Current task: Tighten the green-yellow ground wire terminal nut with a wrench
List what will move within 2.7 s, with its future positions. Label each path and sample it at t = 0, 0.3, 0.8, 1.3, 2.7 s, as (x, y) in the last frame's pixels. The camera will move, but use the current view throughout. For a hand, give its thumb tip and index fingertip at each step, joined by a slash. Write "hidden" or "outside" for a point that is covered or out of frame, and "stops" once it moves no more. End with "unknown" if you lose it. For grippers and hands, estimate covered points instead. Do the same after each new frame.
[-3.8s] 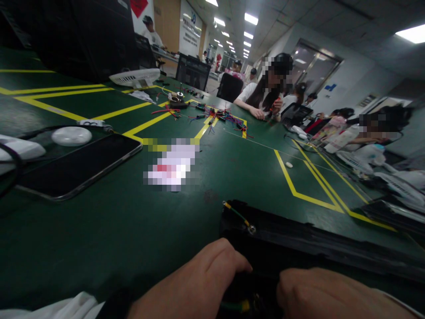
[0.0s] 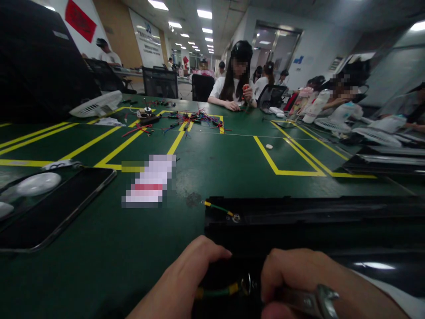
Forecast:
silver open-end wrench: (296, 298) (285, 291) (289, 293) (297, 298) (297, 294)
right hand: (259, 313)/(271, 312) (241, 309)/(250, 304) (267, 297)/(262, 307) (261, 309)/(268, 318) (262, 304)/(273, 305)

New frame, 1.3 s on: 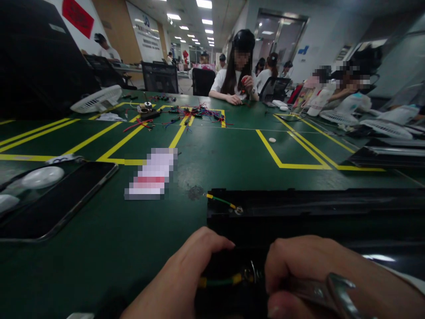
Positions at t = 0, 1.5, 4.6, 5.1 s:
left hand: (234, 298)/(235, 249) (223, 301)/(226, 244) unknown
right hand: (265, 299)/(272, 307) (267, 294)/(277, 295) (274, 288)/(279, 303) unknown

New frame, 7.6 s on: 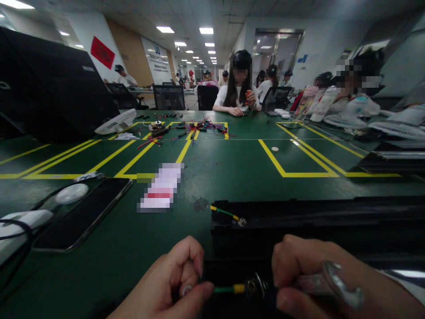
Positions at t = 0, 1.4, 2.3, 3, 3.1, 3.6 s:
silver open-end wrench: (302, 284) (303, 292) (291, 293) hidden hidden hidden
left hand: (215, 279)/(201, 284) (208, 285)/(197, 290) (209, 280)/(199, 287) stops
right hand: (278, 292)/(289, 300) (272, 298)/(287, 302) (272, 288)/(276, 302) unknown

